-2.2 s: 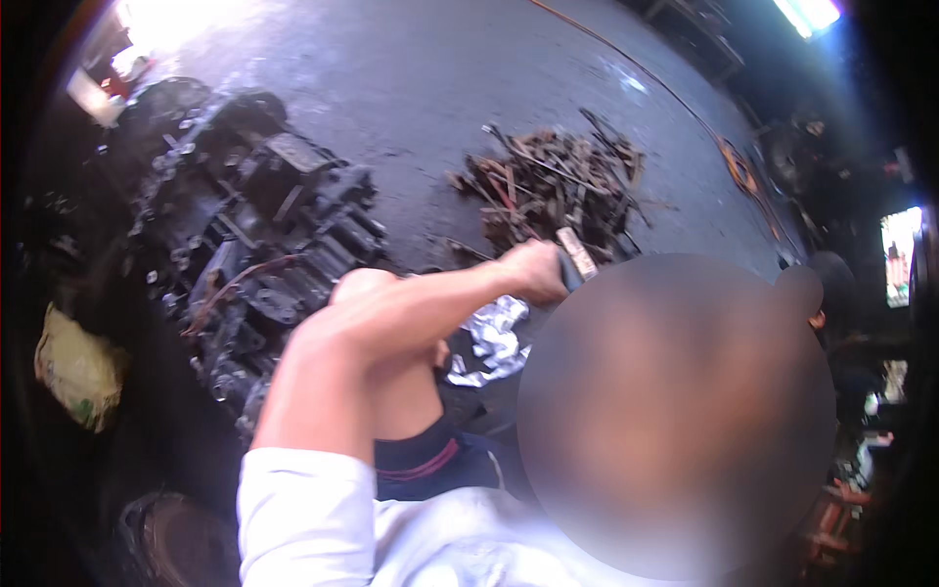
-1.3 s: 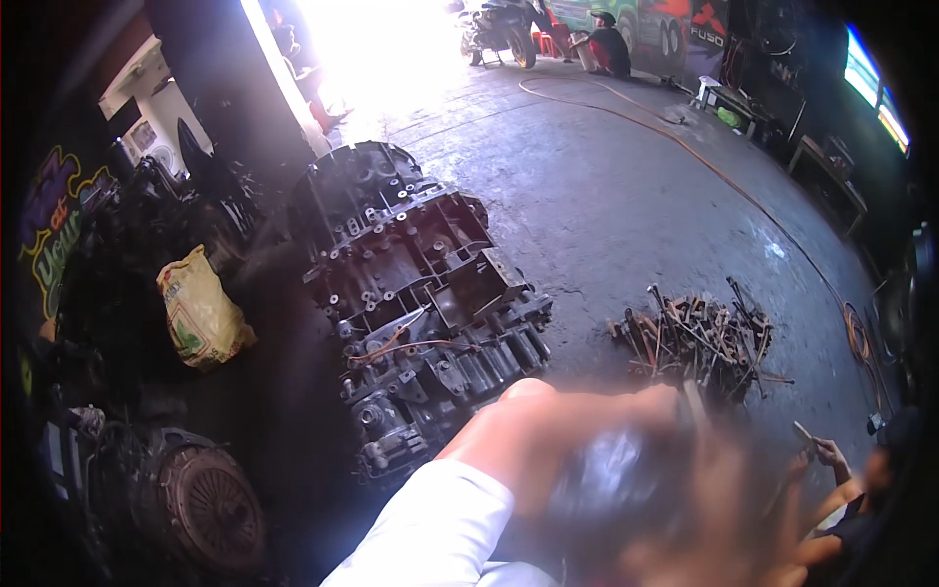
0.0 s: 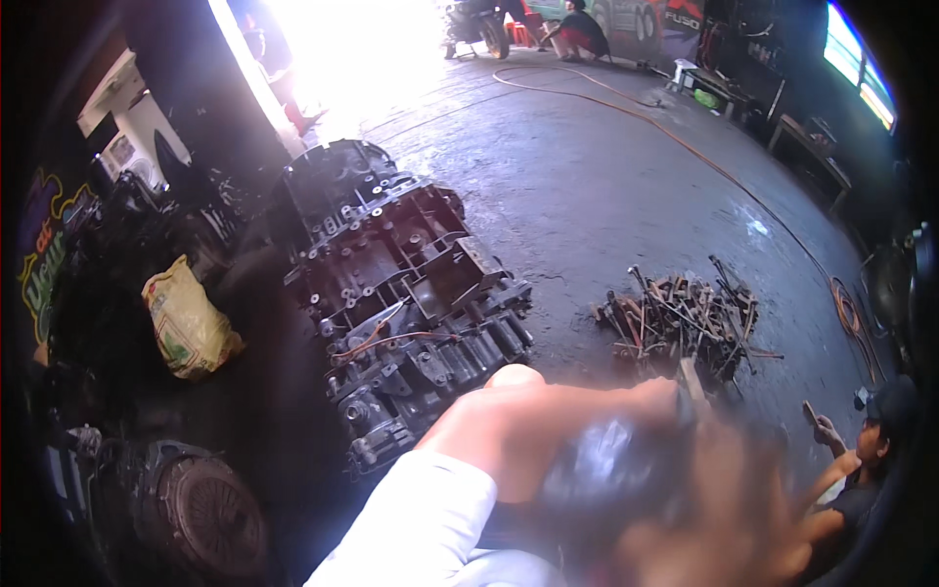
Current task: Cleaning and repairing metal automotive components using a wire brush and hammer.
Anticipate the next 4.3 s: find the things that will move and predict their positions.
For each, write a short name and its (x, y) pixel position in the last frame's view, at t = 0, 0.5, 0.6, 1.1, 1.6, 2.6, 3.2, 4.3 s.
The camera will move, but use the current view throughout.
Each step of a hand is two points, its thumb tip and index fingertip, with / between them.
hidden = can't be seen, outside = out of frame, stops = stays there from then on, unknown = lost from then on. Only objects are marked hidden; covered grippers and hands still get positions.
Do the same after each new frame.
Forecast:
metal shifter bracket with linkage rod: hidden (677, 390) (676, 396) (662, 394) (675, 383) (629, 429) (614, 404) (588, 350)
wooden-handled wire brush: (691, 382) (697, 403) (695, 402) (685, 402) (710, 402) (722, 449) (721, 470) (642, 457)
left hand: (674, 425)/(664, 408) (675, 415)/(660, 403) (674, 419)/(658, 406) (662, 422)/(643, 402) (668, 410)/(659, 377) (636, 452)/(640, 419) (606, 373)/(629, 378) (565, 317)/(600, 305)
right hand: (704, 434)/(711, 411) (706, 437)/(712, 415) (705, 446)/(710, 423) (690, 436)/(692, 417) (716, 439)/(723, 422) (716, 488)/(717, 474) (718, 501)/(724, 486) (633, 463)/(632, 461)

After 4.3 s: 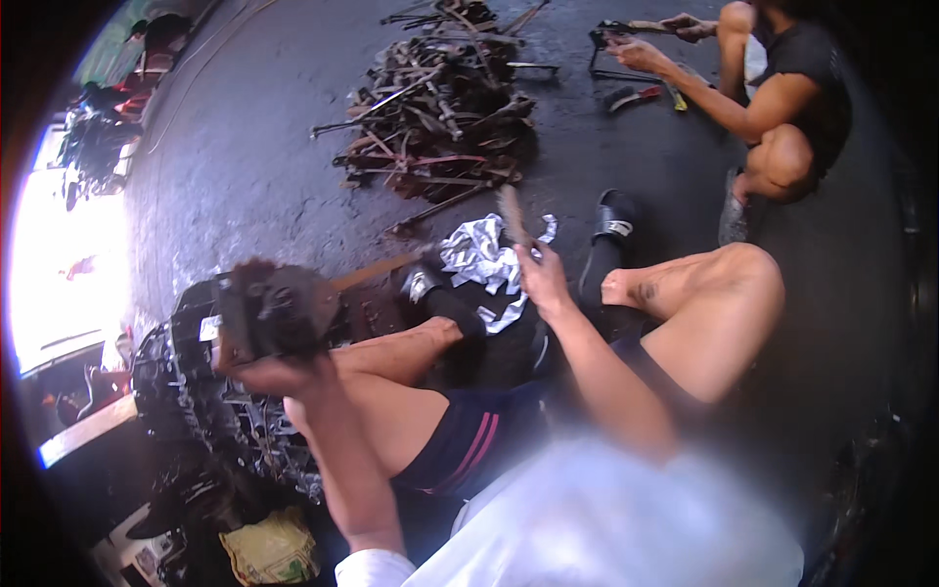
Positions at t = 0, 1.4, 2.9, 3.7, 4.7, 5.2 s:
metal shifter bracket with linkage rod: (279, 311) (314, 210) (332, 281) (347, 284) (350, 264) (365, 271)
wooden-handled wire brush: (516, 227) hidden (516, 201) stops
red-handled wire brush: (632, 98) hidden (271, 310) (252, 317) (248, 280) (241, 302)
left hand: (225, 341)/(236, 280) (245, 211)/(299, 178) (290, 264)/(318, 245) (306, 262)/(338, 236) (322, 245)/(336, 231) (338, 239)/(355, 222)
right hand: (515, 245)/(517, 238) (649, 105)/(651, 101) (443, 312)/(407, 276) (400, 308)/(367, 273) (372, 285)/(344, 244) (403, 296)/(366, 250)

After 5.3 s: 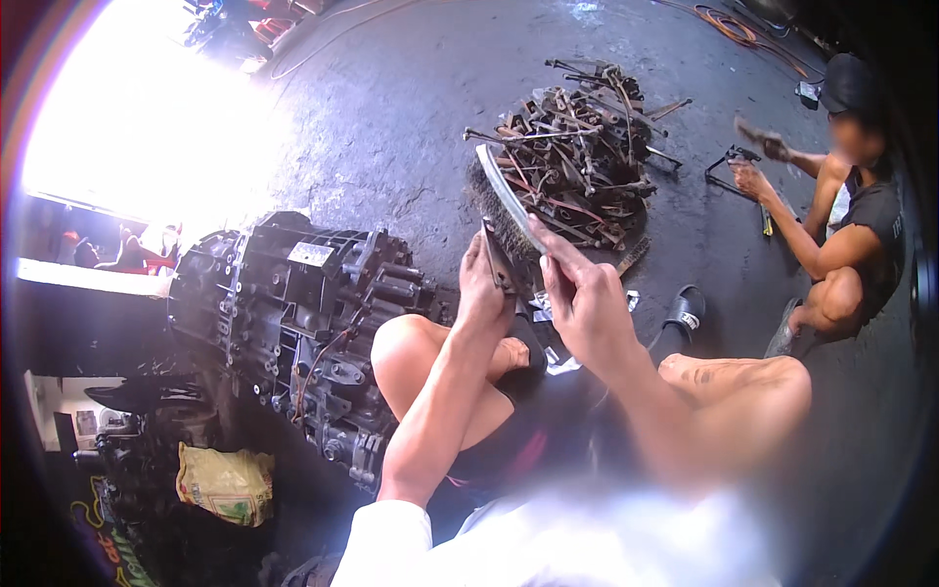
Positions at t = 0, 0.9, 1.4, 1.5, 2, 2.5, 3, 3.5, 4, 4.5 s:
metal shifter bracket with linkage rod: (502, 261) (481, 266) (457, 264) (482, 256) (478, 257) (468, 255) (457, 241) (464, 258) (463, 263) (459, 241)
red-handled wire brush: (516, 213) (502, 267) (512, 286) (506, 249) (523, 265) (511, 271) (492, 241) (523, 243) (518, 267) (519, 248)
left hand: (494, 232)/(511, 226) (438, 229)/(475, 223) (428, 223)/(479, 220) (431, 229)/(482, 224) (427, 215)/(487, 216) (410, 219)/(467, 212) (416, 211)/(457, 204) (416, 213)/(444, 211) (413, 207)/(445, 219) (414, 206)/(445, 196)
right hand: (551, 272)/(540, 226) (534, 321)/(523, 282) (547, 321)/(535, 286) (541, 308)/(529, 275) (554, 302)/(541, 272) (537, 307)/(527, 273) (530, 282)/(520, 246) (544, 288)/(543, 252) (535, 312)/(535, 279) (538, 298)/(538, 260)

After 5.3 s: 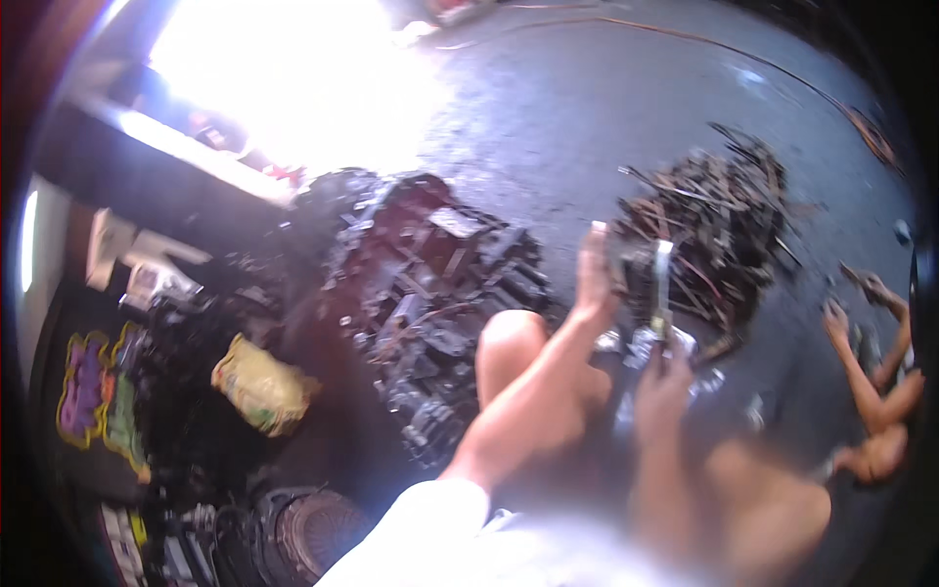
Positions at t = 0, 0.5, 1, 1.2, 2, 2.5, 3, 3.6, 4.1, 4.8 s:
metal shifter bracket with linkage rod: (628, 276) (592, 269) (642, 278) (626, 272) (624, 268) (584, 250) (584, 277) (600, 279) (604, 300) (647, 288)
wooden-handled wire brush: (717, 349) (717, 349) (717, 349) (717, 349) (717, 349) (717, 349) (708, 345) (710, 352) (710, 325) hidden
red-handled wire brush: (662, 301) (642, 288) (673, 274) (654, 273) (658, 318) (750, 353) (759, 339) stops
left hand: (589, 219)/(608, 218) (576, 227)/(594, 229) (586, 231)/(604, 240) (603, 234)/(607, 233) (602, 225)/(601, 226) (553, 206)/(576, 207) (562, 235)/(596, 232) (591, 227)/(607, 235) (589, 242)/(624, 238) (642, 275)/(634, 237)
right hand: (651, 335)/(657, 305) (644, 334)/(655, 305) (649, 324)/(656, 297) (653, 321)/(660, 295) (658, 337)/(666, 310) (735, 368)/(747, 356) (694, 354)/(708, 350) (692, 355)/(706, 368) (699, 342)/(697, 350) (678, 314)/(645, 313)

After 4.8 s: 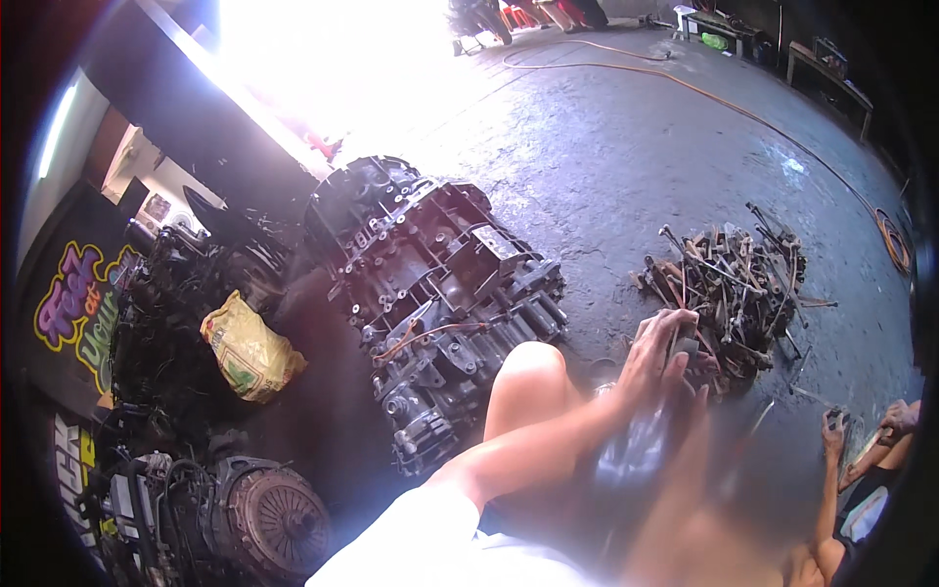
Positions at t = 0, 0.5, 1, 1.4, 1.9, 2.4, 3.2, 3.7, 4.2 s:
metal shifter bracket with linkage rod: (684, 357) (688, 376) (662, 385) (634, 373) (635, 386) (623, 373) (660, 410) (666, 385) (662, 366)
red-handled wire brush: (751, 433) (751, 433) (751, 433) (751, 433) (751, 433) (743, 428) (728, 422) (703, 405) (716, 423)
left hand: (683, 344)/(684, 308) (687, 350)/(699, 343) (679, 369)/(688, 402) (608, 310)/(653, 342) (611, 341)/(649, 361) (602, 337)/(630, 350) (640, 379)/(673, 384) (644, 360)/(667, 364) (637, 340)/(664, 348)
right hand: (702, 386)/(670, 378) (674, 396)/(684, 382) (645, 416)/(671, 363) (638, 404)/(659, 341) (716, 389)/(722, 360) (726, 440)/(741, 446) (704, 457)/(711, 447) (688, 454)/(700, 430) (697, 467)/(710, 442)

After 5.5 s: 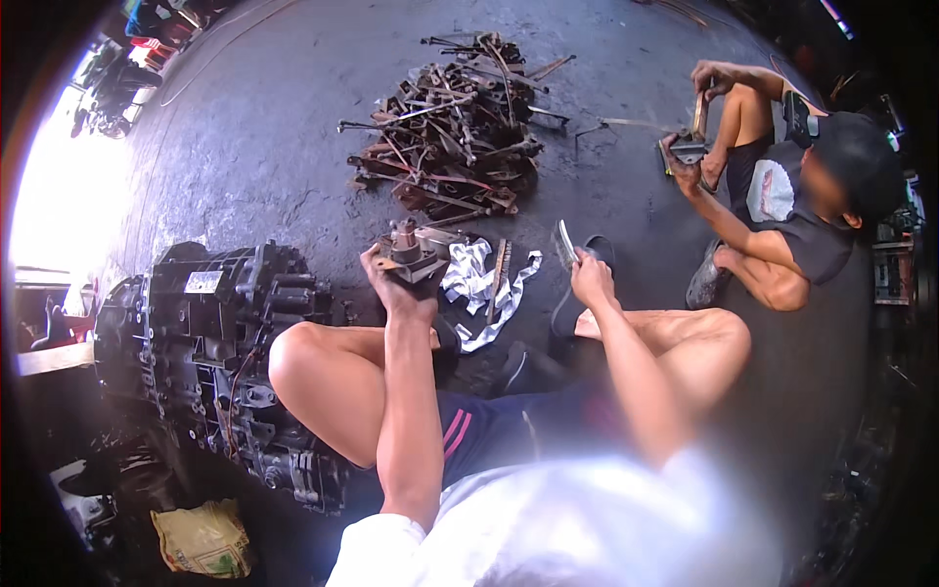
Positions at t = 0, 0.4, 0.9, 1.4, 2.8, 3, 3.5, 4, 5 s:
metal shifter bracket with linkage rod: (409, 254) (440, 307) (471, 292) (459, 274) (480, 354) (485, 353) (491, 348) (500, 342) (489, 322)
wooden-handled wire brush: (497, 279) (498, 276) (540, 272) (555, 212) (492, 326) (507, 343) (514, 336) (444, 326) (523, 287)
red-handled wire brush: (568, 252) (549, 241) stops
left hand: (370, 243)/(402, 224) (398, 276)/(443, 260) (416, 269)/(458, 249) (417, 243)/(467, 228) (443, 335)/(470, 321) (447, 333)/(475, 320) (451, 329)/(487, 317) (442, 325)/(481, 313) (455, 301)/(484, 292)
right hand: (570, 262)/(574, 247) (485, 300)/(499, 303) (538, 292)/(545, 290) (570, 240)/(575, 248) (533, 367)/(524, 334) (539, 376)/(531, 344) (569, 379)/(564, 343) (509, 372)/(492, 339) (549, 337)/(563, 314)

